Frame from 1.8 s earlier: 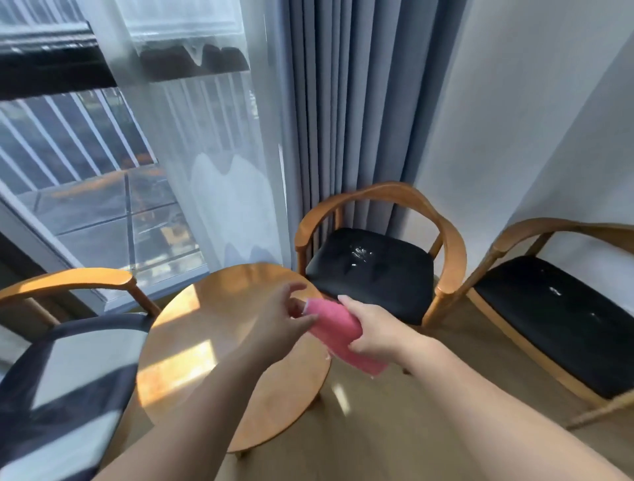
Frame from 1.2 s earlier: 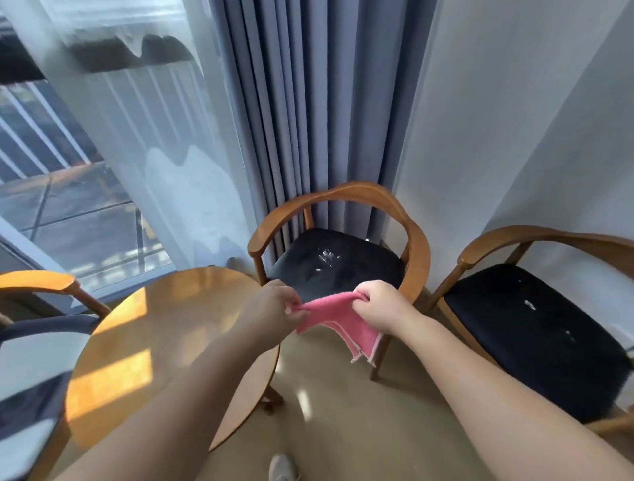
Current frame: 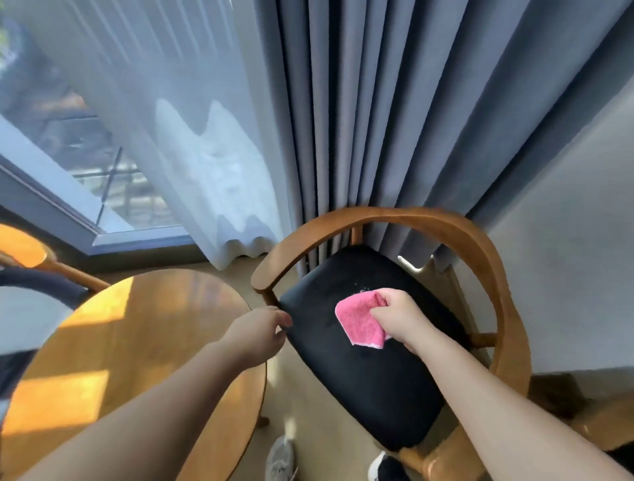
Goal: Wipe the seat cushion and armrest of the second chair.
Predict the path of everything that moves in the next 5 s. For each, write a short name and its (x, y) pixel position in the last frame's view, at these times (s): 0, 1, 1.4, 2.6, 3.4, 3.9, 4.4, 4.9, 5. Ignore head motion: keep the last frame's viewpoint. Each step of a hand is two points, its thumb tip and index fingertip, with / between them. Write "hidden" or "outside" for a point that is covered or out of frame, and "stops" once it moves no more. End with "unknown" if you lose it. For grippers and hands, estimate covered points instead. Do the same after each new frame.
pink cleaning cloth: (361, 317) (314, 300) (309, 295) (306, 284) (317, 318) (314, 327) (349, 301) (390, 271) (390, 272)
left hand: (286, 328)/(298, 319) (286, 257)/(284, 242) (282, 257)/(282, 241) (289, 265)/(292, 248) (289, 267)/(294, 249) (288, 267)/(294, 250) (289, 266)/(294, 249) (291, 263)/(295, 247) (294, 262)/(297, 246)
right hand: (383, 316)/(362, 305) (320, 316)/(318, 314) (297, 304)/(299, 282) (301, 293)/(298, 278) (305, 333)/(310, 314) (304, 341)/(306, 323) (349, 311)/(347, 297) (381, 279)/(387, 263) (381, 278)/(388, 263)

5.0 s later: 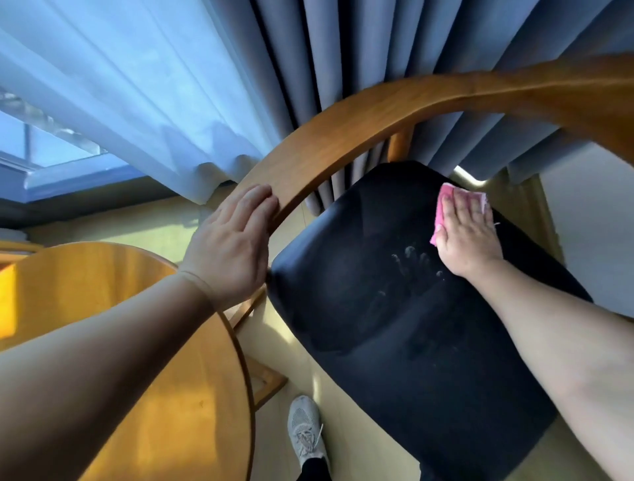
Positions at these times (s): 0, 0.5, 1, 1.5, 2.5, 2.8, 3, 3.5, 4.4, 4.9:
pink cleaning cloth: (458, 210) (422, 250) (404, 262) (395, 267) (432, 245) (408, 204) (352, 226) (448, 184) (480, 226) (450, 292)
left hand: (267, 234)/(271, 196) (320, 181)/(334, 139) (319, 188)/(335, 138) (320, 192)/(334, 139) (321, 193)/(333, 137) (320, 191)/(333, 136) (322, 191)/(333, 137) (320, 191)/(332, 135) (321, 193)/(334, 138) (318, 204)/(339, 159)
right hand: (440, 224)/(451, 193) (401, 262)/(420, 237) (383, 274)/(400, 245) (374, 273)/(392, 243) (413, 267)/(428, 228) (388, 215)/(397, 183) (338, 251)/(336, 227) (450, 179)/(447, 177) (464, 235)/(477, 206) (421, 305)/(438, 278)

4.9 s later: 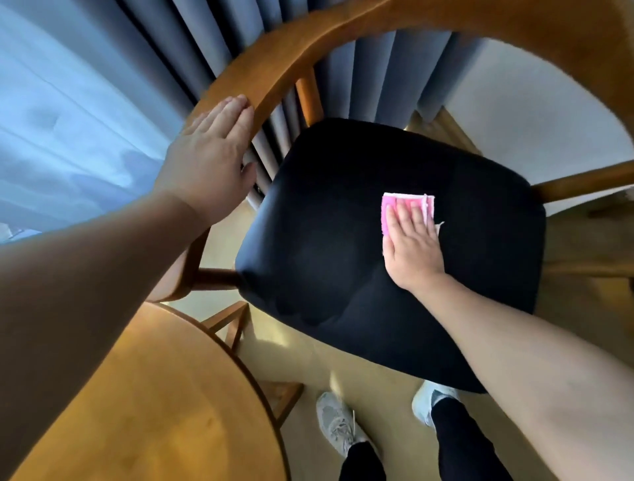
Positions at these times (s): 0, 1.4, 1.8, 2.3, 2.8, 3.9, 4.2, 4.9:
pink cleaning cloth: (407, 214) (458, 164) (469, 161) (431, 319) (446, 304) (495, 294) (475, 352) (525, 194)
left hand: (247, 163)/(249, 111) (342, 290)/(350, 260) (344, 293)/(350, 264) (345, 292)/(351, 263) (365, 301)/(369, 266) (364, 305)/(366, 270) stops
right hand: (387, 235)/(393, 208) (442, 175)/(456, 146) (455, 167)/(468, 142) (407, 328)/(424, 300) (421, 311)/(443, 288) (474, 294)/(499, 275) (453, 354)/(478, 335) (523, 187)/(535, 192)

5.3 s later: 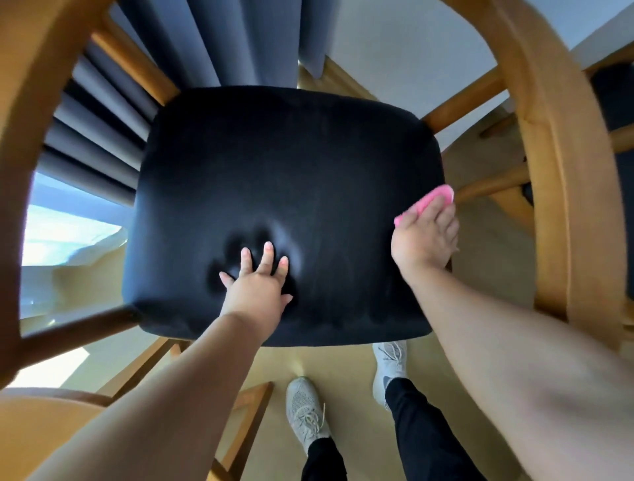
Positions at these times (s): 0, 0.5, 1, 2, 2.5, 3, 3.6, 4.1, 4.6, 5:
pink cleaning cloth: (428, 204) (372, 307) outside hidden hidden outside outside outside (34, 88) (73, 3)
left hand: (288, 291)/(282, 253) (243, 333)/(243, 303) unknown
right hand: (417, 207)/(447, 193) (359, 324)/(365, 291) (306, 463)/(237, 346) unknown

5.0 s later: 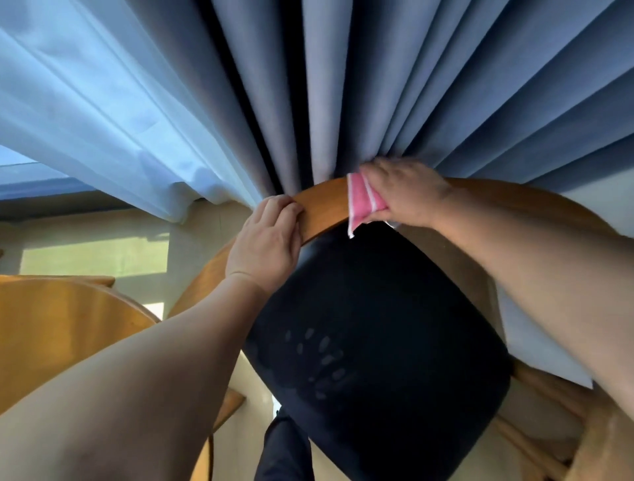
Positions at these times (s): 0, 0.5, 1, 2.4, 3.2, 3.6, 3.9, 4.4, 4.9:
pink cleaning cloth: (366, 198) (446, 203) (478, 207) (575, 257) (580, 272) (588, 320) (585, 366) outside outside
left hand: (296, 222)/(294, 208) (294, 224)/(290, 211) (303, 225)/(300, 211) (395, 246)/(424, 184) (531, 268)/(608, 228) (523, 276)/(601, 230) (524, 275)/(605, 230) (532, 284)/(606, 236) (571, 448)/outside
right hand: (360, 226)/(359, 166) (431, 212)/(451, 181) (471, 214)/(491, 187) (561, 249)/(602, 215) (570, 269)/(618, 236) (578, 314)/(631, 293) (579, 364)/(625, 348) (573, 473)/outside (582, 475)/outside

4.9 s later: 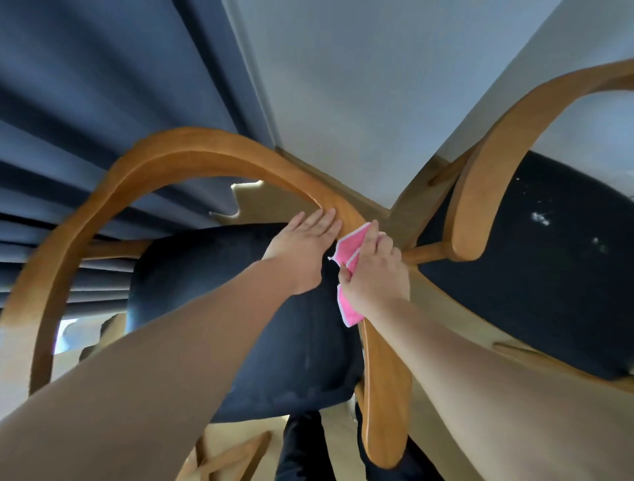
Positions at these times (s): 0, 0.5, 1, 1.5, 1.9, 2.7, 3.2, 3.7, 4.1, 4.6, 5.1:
pink cleaning cloth: (353, 266) (367, 305) (377, 375) (374, 421) (381, 480) outside outside (102, 341) (149, 237) (113, 204) (144, 176)
left hand: (309, 257)/(340, 212) (299, 264)/(339, 215) (305, 279)/(331, 227) (223, 408)/(249, 357) (203, 468)/(230, 406) outside outside (107, 414)/(113, 338) (93, 314)/(65, 267) (102, 289)/(44, 258) (108, 287)/(44, 257)
right hand: (343, 261)/(378, 218) (356, 307)/(397, 262) (364, 370)/(420, 339) (367, 418)/(427, 394) (383, 472)/(387, 439) outside outside/(67, 479) (84, 374)/(67, 320) (165, 242)/(122, 221) (125, 215)/(117, 218) (180, 189)/(141, 197)

